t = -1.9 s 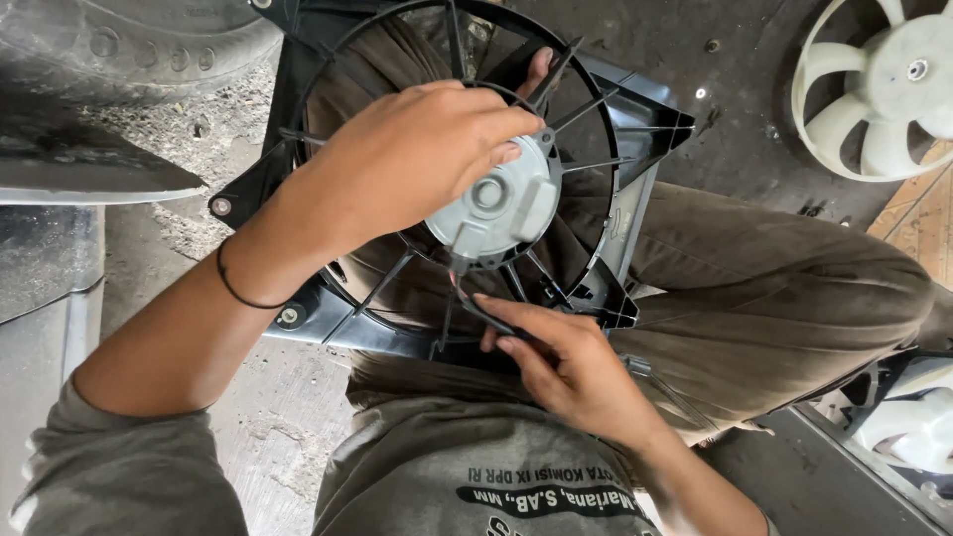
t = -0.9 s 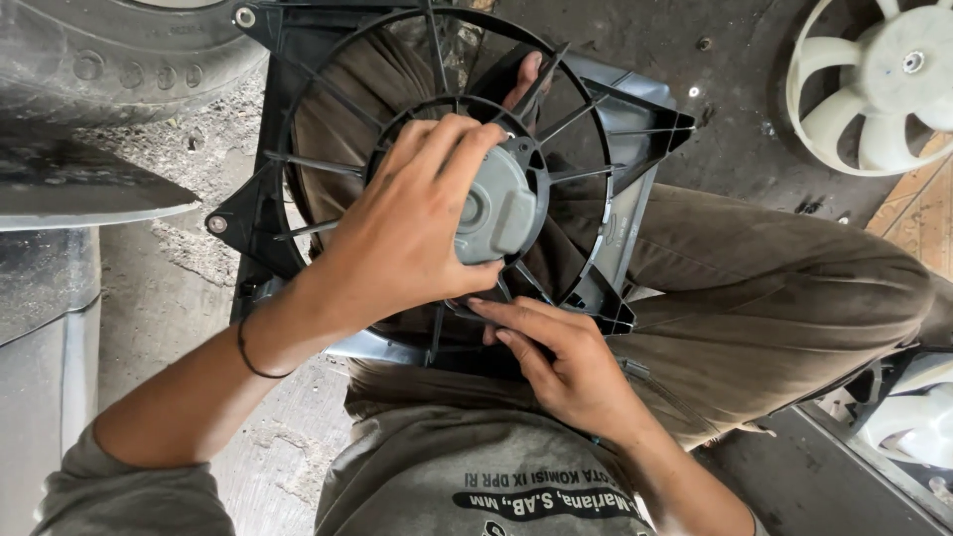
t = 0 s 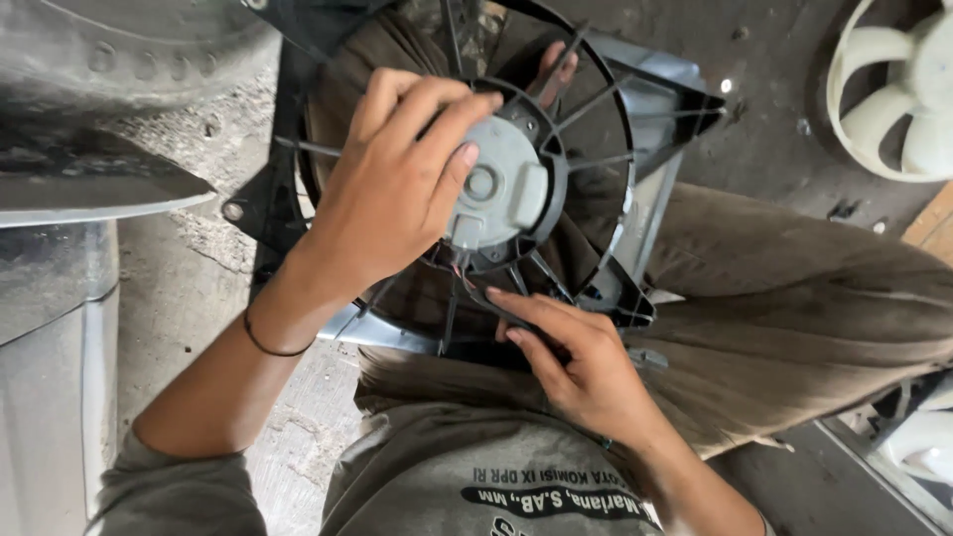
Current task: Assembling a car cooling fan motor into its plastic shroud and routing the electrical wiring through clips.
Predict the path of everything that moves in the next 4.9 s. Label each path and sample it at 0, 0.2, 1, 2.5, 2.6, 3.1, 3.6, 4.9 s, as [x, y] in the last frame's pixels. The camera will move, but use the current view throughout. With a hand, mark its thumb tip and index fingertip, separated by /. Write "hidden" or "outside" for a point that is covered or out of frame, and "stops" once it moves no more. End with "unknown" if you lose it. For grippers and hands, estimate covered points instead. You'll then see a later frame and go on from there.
black motor cable with connector: [524, 325] [528, 321] [584, 289] [566, 299] [566, 299] [566, 297] [572, 304] [575, 311]
left hand: [481, 152]/[497, 103] [478, 164]/[492, 119] [490, 177]/[489, 119] [492, 180]/[486, 116] [491, 182]/[488, 117] [488, 183]/[491, 122] [487, 194]/[491, 120] [389, 91]/[408, 69]
right hand: [516, 338]/[491, 296] [527, 340]/[504, 295] [594, 311]/[593, 287] [559, 327]/[566, 307] [561, 327]/[567, 308] [567, 329]/[569, 295] [575, 326]/[574, 299] [575, 331]/[574, 309]

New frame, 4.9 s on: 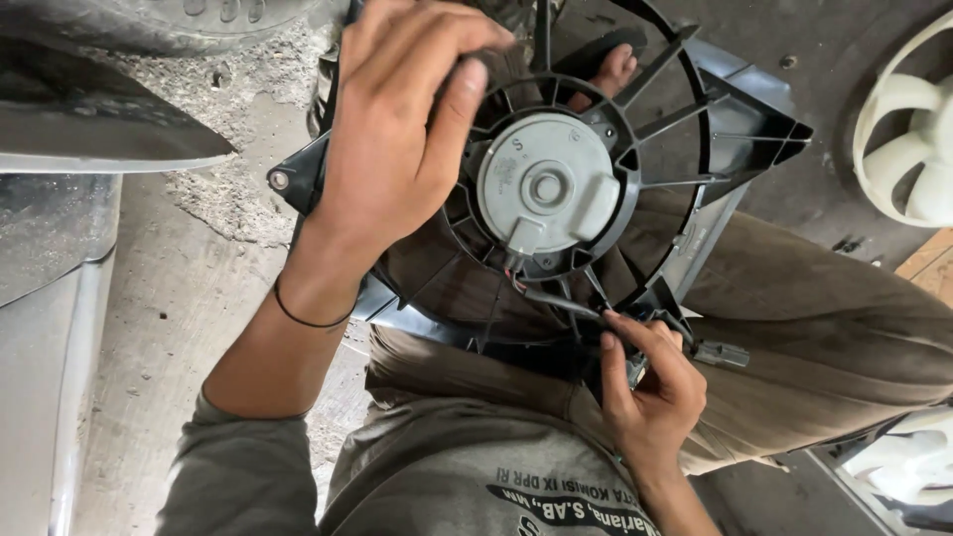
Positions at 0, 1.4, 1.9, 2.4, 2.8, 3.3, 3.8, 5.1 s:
black plastic fan shroud: [529, 174] [518, 179] [512, 174] [513, 171] [512, 173] [510, 177] stops
black motor cable with connector: [608, 320] [610, 318] [600, 306] stops
left hand: [492, 75]/[513, 55] [532, 247]/[582, 144] [531, 239]/[577, 142] [532, 239]/[578, 139] [557, 181]/[572, 128] [538, 181]/[556, 120] stops
right hand: [604, 340]/[607, 318] [605, 337]/[611, 317] [596, 318]/[609, 318] [590, 320]/[599, 314] stops

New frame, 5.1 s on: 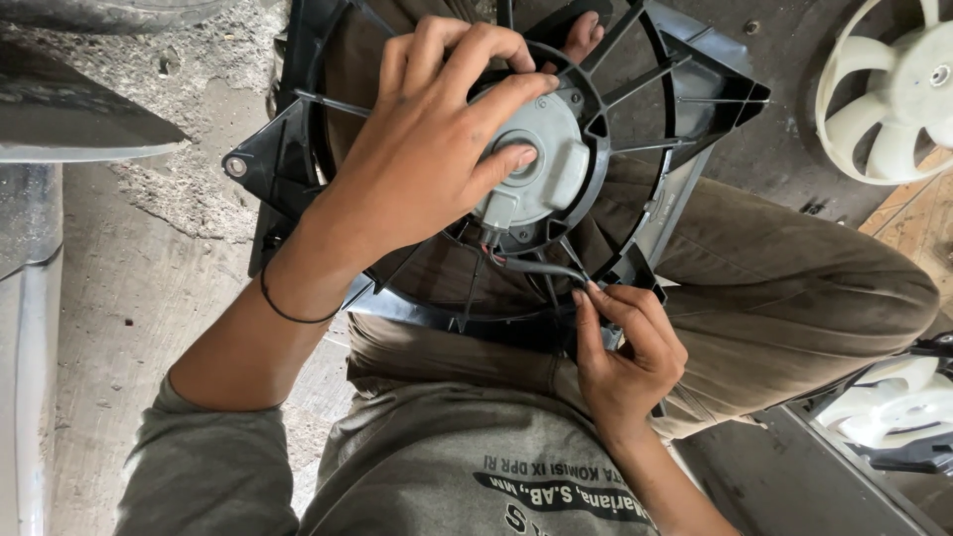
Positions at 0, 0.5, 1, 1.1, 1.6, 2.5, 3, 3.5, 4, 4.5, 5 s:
black plastic fan shroud: [496, 149] [495, 148] [493, 147] [493, 147] [495, 148] [496, 151] [495, 149] [491, 144] [495, 145] [512, 161] [510, 151]
black motor cable with connector: [587, 280] [585, 279] [599, 255] [594, 255] [582, 230] [573, 275] [583, 287] [577, 277] [577, 272] [576, 283] [554, 298]
left hand: [528, 148]/[543, 83] [528, 147]/[542, 81] [522, 150]/[540, 79] [521, 151]/[540, 80] [523, 151]/[540, 80] [528, 149]/[538, 81] [526, 148]/[542, 84] [530, 149]/[541, 80] [529, 145]/[547, 79] [529, 142]/[555, 82] [531, 143]/[564, 82]
right hand: [579, 295]/[589, 291] [580, 294]/[590, 291] [594, 275]/[600, 247] [579, 274]/[577, 241] [570, 247]/[587, 234] [570, 284]/[585, 282] [582, 302]/[592, 299] [578, 293]/[583, 286] [641, 306]/[632, 257] [652, 340]/[656, 312] [602, 383]/[622, 353]

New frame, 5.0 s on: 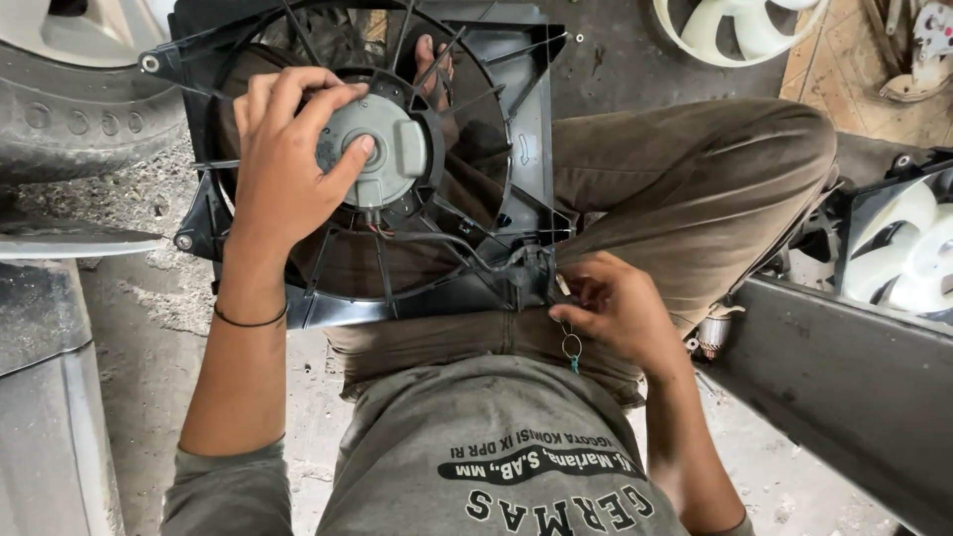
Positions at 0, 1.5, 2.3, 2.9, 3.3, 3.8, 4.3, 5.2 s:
black motor cable with connector: [488, 265] [511, 239] stops
right hand: [559, 318]/[566, 286] [579, 259]/[571, 214] [569, 271]/[564, 218] [572, 255]/[571, 207] [564, 258]/[566, 224] [547, 264]/[553, 229] [540, 280]/[539, 242] [542, 278]/[525, 244]

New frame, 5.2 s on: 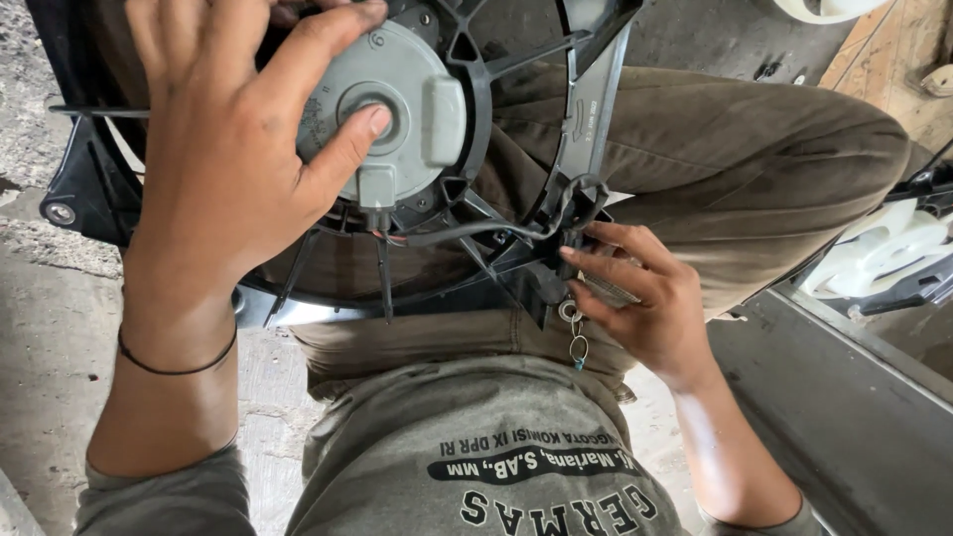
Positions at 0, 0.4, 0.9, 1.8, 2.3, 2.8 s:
grey fan motor: [374, 119] [376, 120] [372, 121] [383, 114] [391, 111] [390, 117]
black plastic fan shroud: [360, 127] [361, 128] [360, 127] [364, 121] [375, 121] [405, 105]
black motor cable with connector: [541, 235] [539, 234] [541, 236] [543, 234] [537, 233] [514, 237]
left hand: [384, 112]/[373, 19] [387, 113]/[374, 20] [385, 112]/[376, 19] [390, 101]/[385, 12] [404, 103]/[404, 12] [388, 112]/[398, 28]
right hand: [572, 291]/[564, 251] [568, 289]/[561, 251] [565, 293]/[564, 227] [544, 291]/[569, 231] [541, 296]/[561, 237] [566, 288]/[566, 241]

